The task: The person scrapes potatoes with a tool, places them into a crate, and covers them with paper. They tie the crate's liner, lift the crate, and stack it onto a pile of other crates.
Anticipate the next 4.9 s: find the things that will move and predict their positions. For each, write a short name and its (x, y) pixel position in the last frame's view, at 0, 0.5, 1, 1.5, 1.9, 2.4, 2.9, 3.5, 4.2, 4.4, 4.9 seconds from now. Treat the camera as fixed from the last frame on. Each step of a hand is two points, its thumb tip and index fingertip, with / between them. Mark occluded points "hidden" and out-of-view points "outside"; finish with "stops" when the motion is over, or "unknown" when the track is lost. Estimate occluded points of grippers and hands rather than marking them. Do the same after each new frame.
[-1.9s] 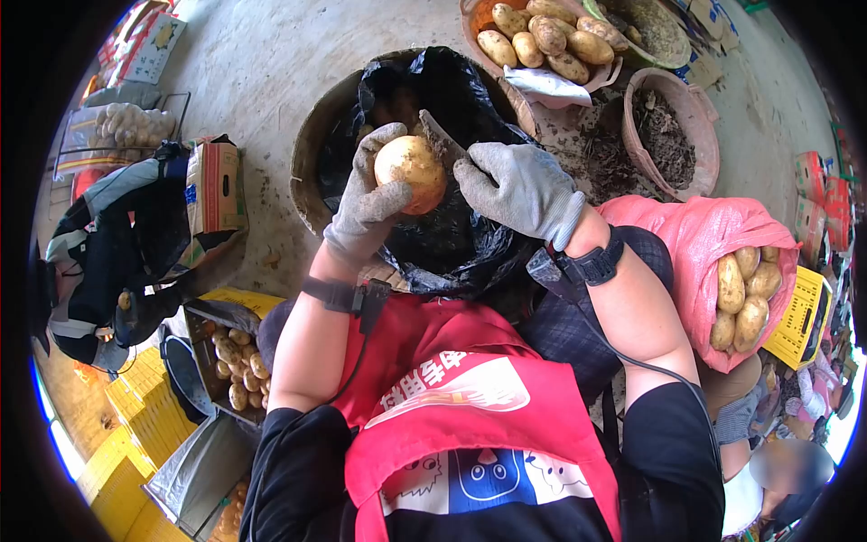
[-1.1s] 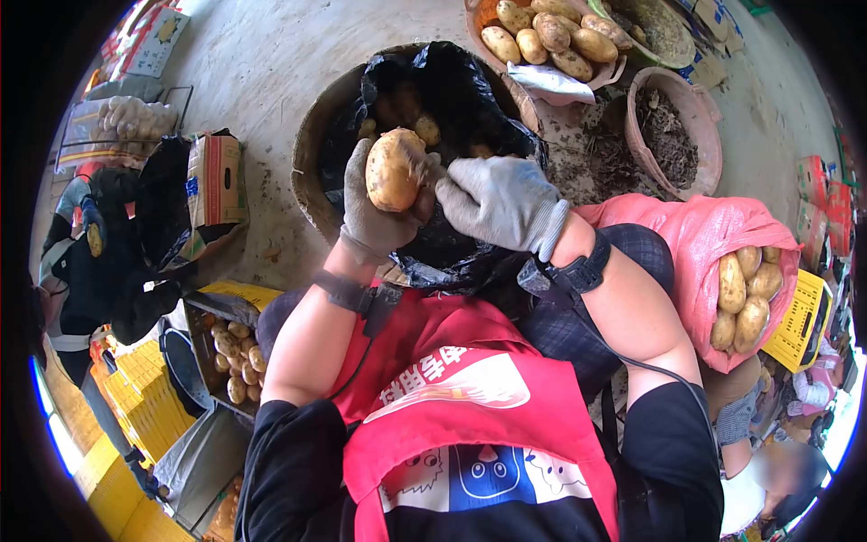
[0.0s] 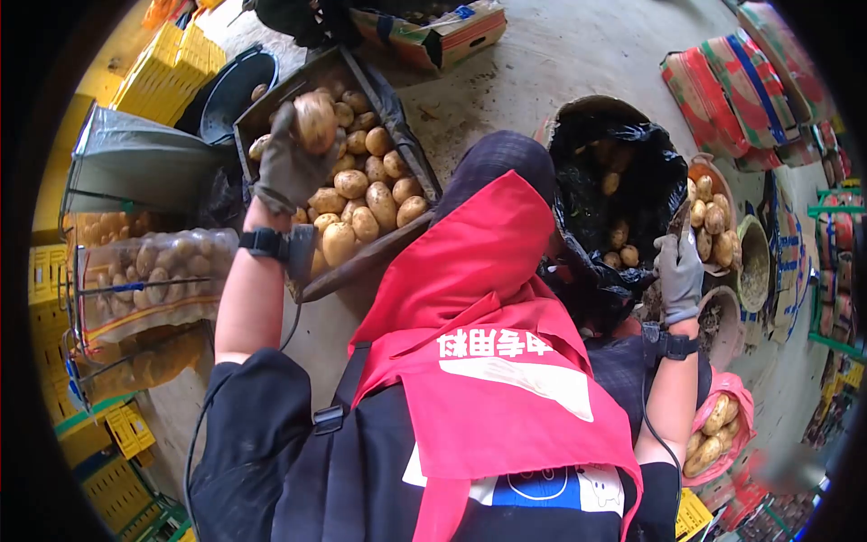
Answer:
muddy scraping knife: (684, 233) (657, 209) (647, 205) (628, 185) (613, 167) (600, 170) (598, 172) (618, 182) (622, 193) (644, 192) (733, 244)
large oval potato: (314, 122) (348, 162) (358, 157) stops
left hand: (289, 109)/(322, 105) (343, 149)/(334, 146) (329, 142)/(312, 140) (342, 91)/(312, 88) (314, 94)/(310, 78) (273, 141)/(258, 124) (300, 138)/(293, 127) (333, 132)/(318, 121) (337, 153)/(323, 133) (334, 150)/(317, 133) (570, 71)/(566, 65)
right hand: (670, 237)/(660, 244) (647, 227)/(639, 242) (640, 219)/(633, 234) (623, 192)/(618, 209) (609, 178)/(605, 192) (597, 179)/(594, 195) (595, 184)/(592, 198) (614, 193)/(608, 208) (620, 202)/(612, 216) (638, 205)/(629, 218) (748, 230)/(729, 224)

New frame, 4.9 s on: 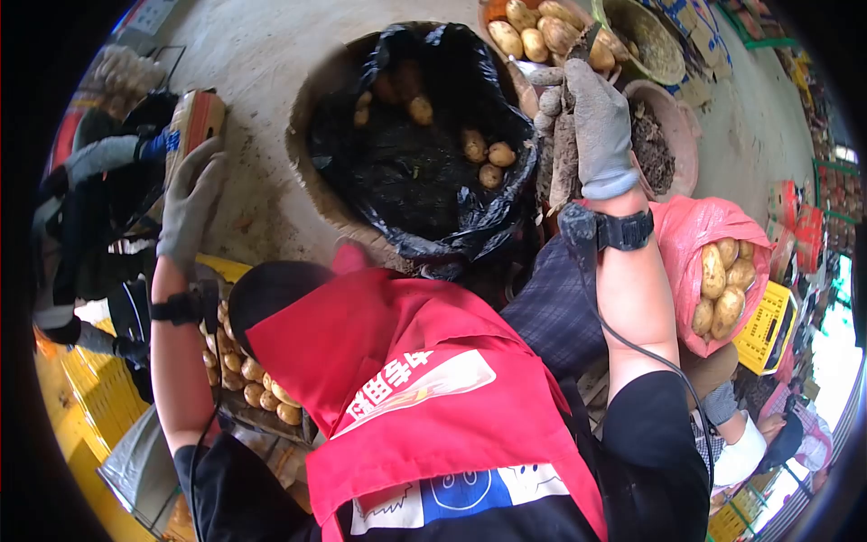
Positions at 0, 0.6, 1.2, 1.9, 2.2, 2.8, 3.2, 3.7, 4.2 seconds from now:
muddy scraping knife: (569, 102) (619, 66) (612, 73) (490, 139) (498, 143) (453, 176) (459, 162) (551, 147) (625, 91)
small sprouted potato: (473, 145) (476, 134) (495, 106) (423, 197) (440, 210) (222, 528) hidden hidden hidden
left hand: (217, 162)/(220, 146) (503, 164)/(502, 139) (493, 132)/(498, 86) (430, 195)/(398, 142) (434, 185)/(415, 152) (223, 468)/(210, 460) (167, 541)/(163, 532) (127, 240)/(147, 210) (475, 134)/(452, 127)
right hand: (575, 62)/(539, 79) (622, 62)/(594, 69) (608, 72)/(583, 79) (458, 159)/(465, 153) (465, 148)/(463, 140) (446, 191)/(454, 190) (451, 179)/(458, 179) (555, 90)/(525, 87) (640, 69)/(613, 60)

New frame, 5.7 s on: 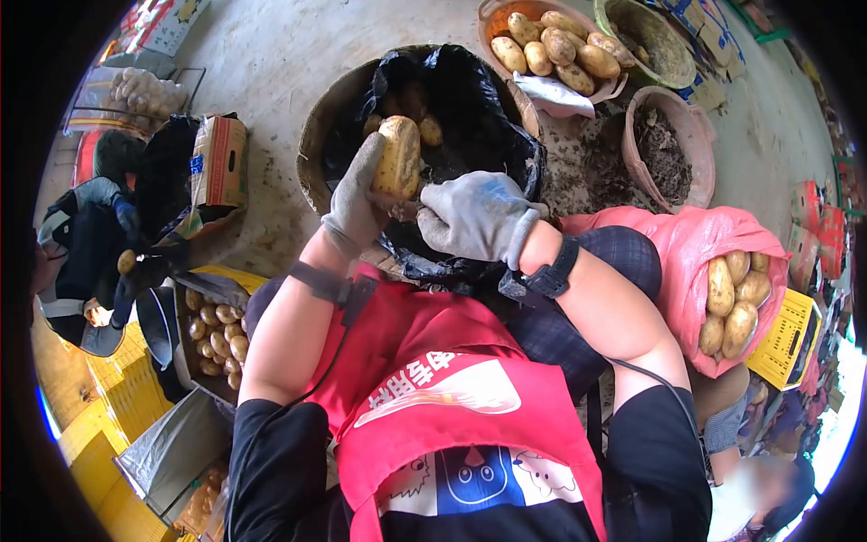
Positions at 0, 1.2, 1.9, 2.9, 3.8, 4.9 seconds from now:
muddy scraping knife: (410, 210) (435, 139) (412, 183) (423, 168) (431, 165) (430, 227)
long potato: (397, 159) (397, 148) (398, 141) (398, 138) (404, 151) (237, 390)
left hand: (372, 141)/(412, 141) (372, 130)/(411, 135) (371, 124)/(417, 135) (378, 130)/(417, 125) (418, 173)/(404, 124) (225, 388)/(235, 382)
right hand: (426, 204)/(441, 203) (446, 151)/(462, 155) (434, 181)/(446, 181) (445, 165)/(459, 169) (447, 166)/(451, 190) (420, 213)/(424, 231)

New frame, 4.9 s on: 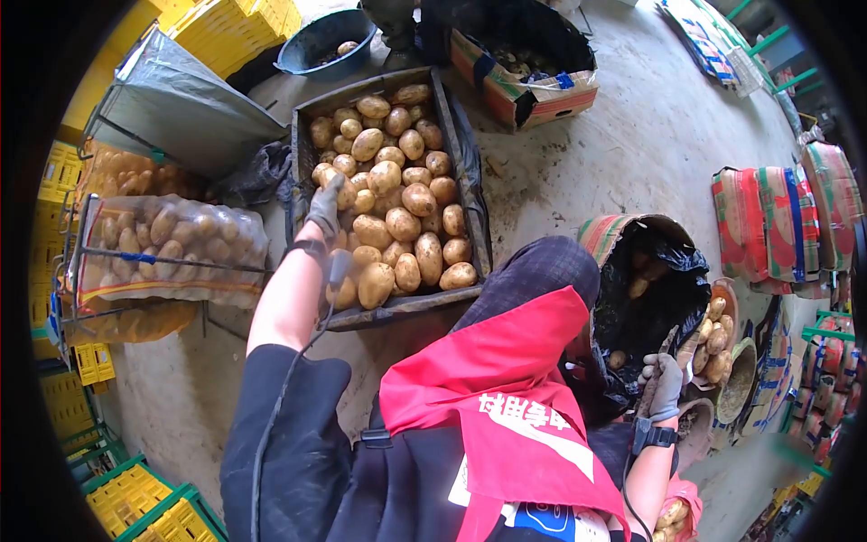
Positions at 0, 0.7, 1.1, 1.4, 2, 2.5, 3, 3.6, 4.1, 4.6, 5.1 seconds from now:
muddy scraping knife: (658, 363) (645, 345) (647, 344) (640, 339) (712, 378) (737, 386) (736, 387) (712, 371) (711, 376) (726, 380) hidden
long potato: (339, 190) (327, 142) hidden hidden hidden hidden hidden hidden hidden hidden hidden
small smooth potato: (618, 359) (618, 359) (618, 359) (618, 359) (618, 359) (618, 359) (632, 357) (702, 351) (702, 356) (700, 357) (707, 333)
left hand: (341, 174)/(344, 181) (354, 150)/(337, 148) (335, 143)/(318, 123) (337, 162)/(332, 138) (536, 157)/(534, 146) (642, 351)/(644, 343) (635, 363)/(640, 352) (701, 373)/(713, 345) (707, 370)/(709, 346) (698, 376)/(712, 338) (695, 357)/(724, 312)
right hand: (665, 354)/(652, 359) (650, 334)/(640, 340) (649, 339)/(638, 347) (642, 335)/(632, 344) (721, 365)/(707, 364) (736, 385)/(730, 382) (734, 388)/(727, 384) (709, 384)/(703, 386) (709, 388)/(700, 391) (721, 390)/(712, 392) (696, 375)/(698, 366)

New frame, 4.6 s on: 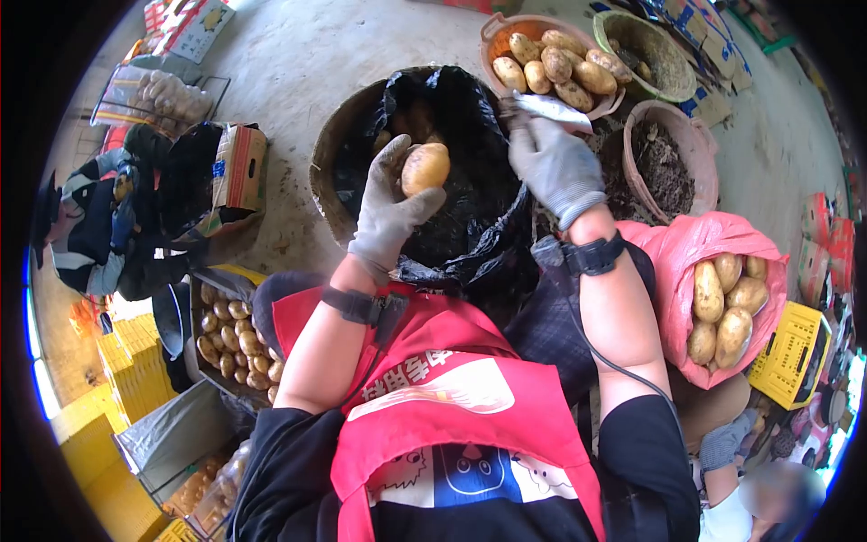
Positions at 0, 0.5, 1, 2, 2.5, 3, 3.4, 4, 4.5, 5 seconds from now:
small smooth potato: (425, 169) (231, 297) (173, 464) hidden hidden hidden hidden hidden hidden hidden
plump mottled potato: hidden hidden hidden hidden (204, 341) (236, 314) (238, 315) stops
left hand: (438, 190)/(409, 140) (245, 325)/(207, 278) (168, 480)/(164, 460) (210, 355)/(196, 358) (196, 341)/(200, 343) (234, 320)/(223, 312) (233, 319)/(226, 315) (309, 411)/(299, 402) (317, 406)/(302, 394) (318, 454)/(297, 450)
right hand: (519, 133)/(529, 144) (514, 146)/(514, 133) (475, 160)/(476, 156) (474, 217)/(477, 206) (432, 219)/(437, 211) (427, 249)/(431, 235) (440, 282)/(443, 261) (302, 315)/(290, 269) (239, 282)/(230, 254) (236, 296)/(237, 278)

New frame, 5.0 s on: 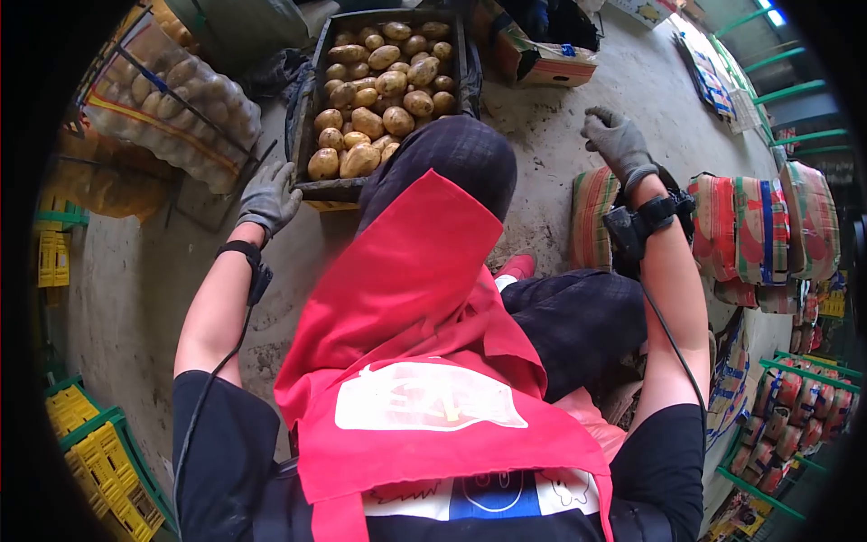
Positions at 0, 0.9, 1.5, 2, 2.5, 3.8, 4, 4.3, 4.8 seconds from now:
lined crate of potatoes: (383, 98) (385, 100) (386, 110) (384, 110) (384, 106) (350, 186) (312, 221) (275, 259) (236, 293)
left hand: (296, 194)/(290, 163) (316, 175)/(324, 170) (314, 175)/(326, 175) (316, 178)/(326, 180) (315, 178)/(325, 179) (270, 203)/(280, 203) (229, 230)/(236, 231) (201, 266)/(207, 265) (177, 290)/(185, 291)
right hand: (586, 118)/(584, 113) (399, 171)/(389, 165) (400, 168)/(396, 167) (401, 169)/(396, 168) (401, 171)/(398, 169) (322, 227)/(328, 220) (263, 273)/(272, 267) (223, 312)/(234, 307) (200, 336)/(208, 332)

